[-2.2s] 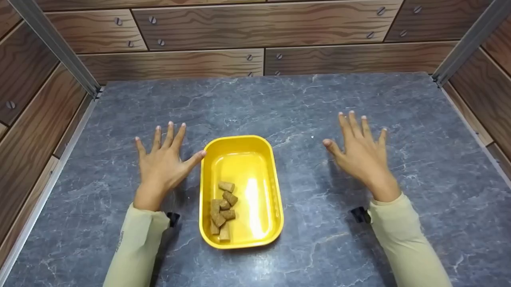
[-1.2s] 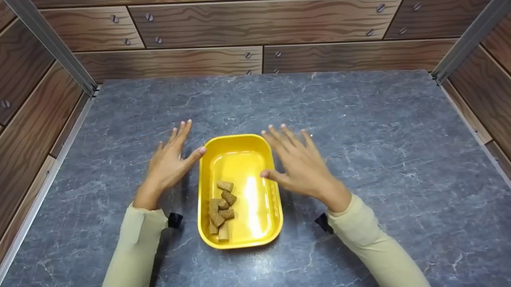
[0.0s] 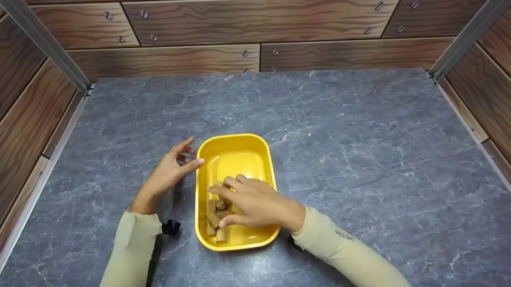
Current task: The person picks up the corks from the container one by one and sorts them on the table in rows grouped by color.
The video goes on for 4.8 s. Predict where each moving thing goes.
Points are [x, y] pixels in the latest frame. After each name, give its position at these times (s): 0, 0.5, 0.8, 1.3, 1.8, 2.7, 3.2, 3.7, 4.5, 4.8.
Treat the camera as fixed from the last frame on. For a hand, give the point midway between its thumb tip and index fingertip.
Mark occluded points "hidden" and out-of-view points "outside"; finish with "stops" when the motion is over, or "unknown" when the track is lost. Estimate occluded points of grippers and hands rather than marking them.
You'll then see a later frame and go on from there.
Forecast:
brown cork: [214, 220] [214, 220] [213, 219] [217, 211] [235, 187] [292, 157] [296, 165] [296, 170] stops
left hand: [208, 153] [211, 157] [211, 160] stops
right hand: [223, 210] [222, 218] [221, 219] [227, 212] [244, 188] [299, 161] [301, 170] [303, 173] [302, 173] [301, 169]

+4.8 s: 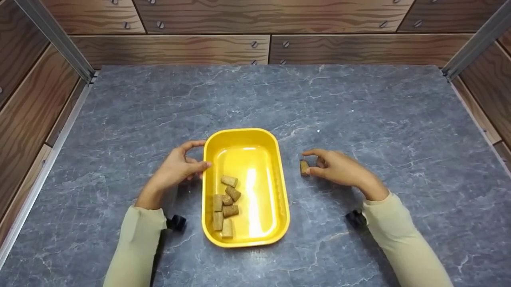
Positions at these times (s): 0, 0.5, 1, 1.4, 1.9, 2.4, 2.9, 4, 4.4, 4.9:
light tan cork: [227, 228] [227, 228] [227, 228] [227, 228] [227, 228] [227, 228] [226, 228] [229, 219] [242, 203] [272, 191]
right hand: [309, 166] [300, 163] [273, 181] [253, 193] [239, 216] [236, 231] [235, 231] [238, 221] [251, 205] [281, 193]

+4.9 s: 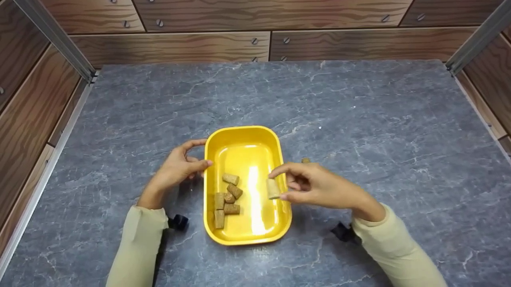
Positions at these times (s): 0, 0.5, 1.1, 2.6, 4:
light tan cork: [273, 188] [305, 183] [317, 194] [313, 205] hidden
right hand: [282, 191] [313, 186] [322, 197] [318, 206] [253, 203]

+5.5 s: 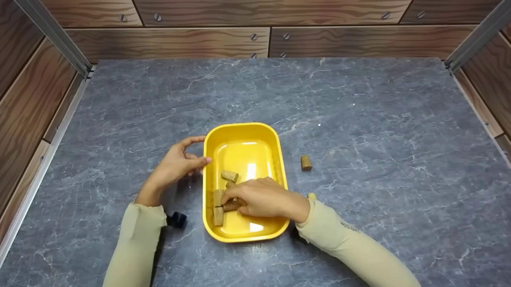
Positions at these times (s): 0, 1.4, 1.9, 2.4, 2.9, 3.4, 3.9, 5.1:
brown cork: [231, 206] [237, 210] [237, 210] [233, 207] [234, 206] [254, 181] [296, 157] [329, 156]
right hand: [240, 209] [245, 214] [247, 214] [240, 205] [244, 207] [263, 185] [302, 162] [337, 160]

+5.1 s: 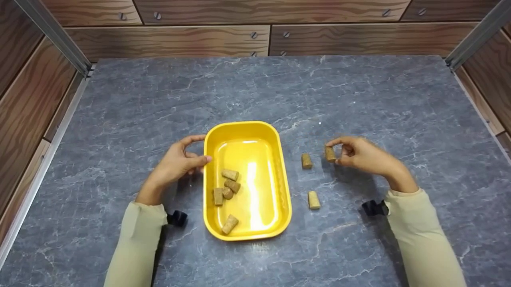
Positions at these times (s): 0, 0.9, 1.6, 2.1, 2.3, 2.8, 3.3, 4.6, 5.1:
right hand: [337, 159] [336, 163] [334, 155] [304, 165] [293, 171] [264, 197] [245, 212] [244, 220] [240, 224]

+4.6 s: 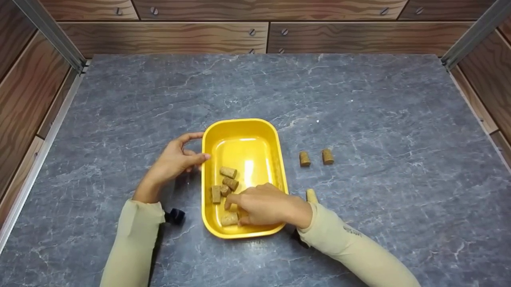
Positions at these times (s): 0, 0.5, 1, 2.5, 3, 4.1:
light tan cork: [229, 220] [230, 221] [235, 211] [340, 183] [339, 193] [335, 196]
right hand: [242, 218] [238, 222] [244, 213] [345, 188] [343, 197] [339, 197]

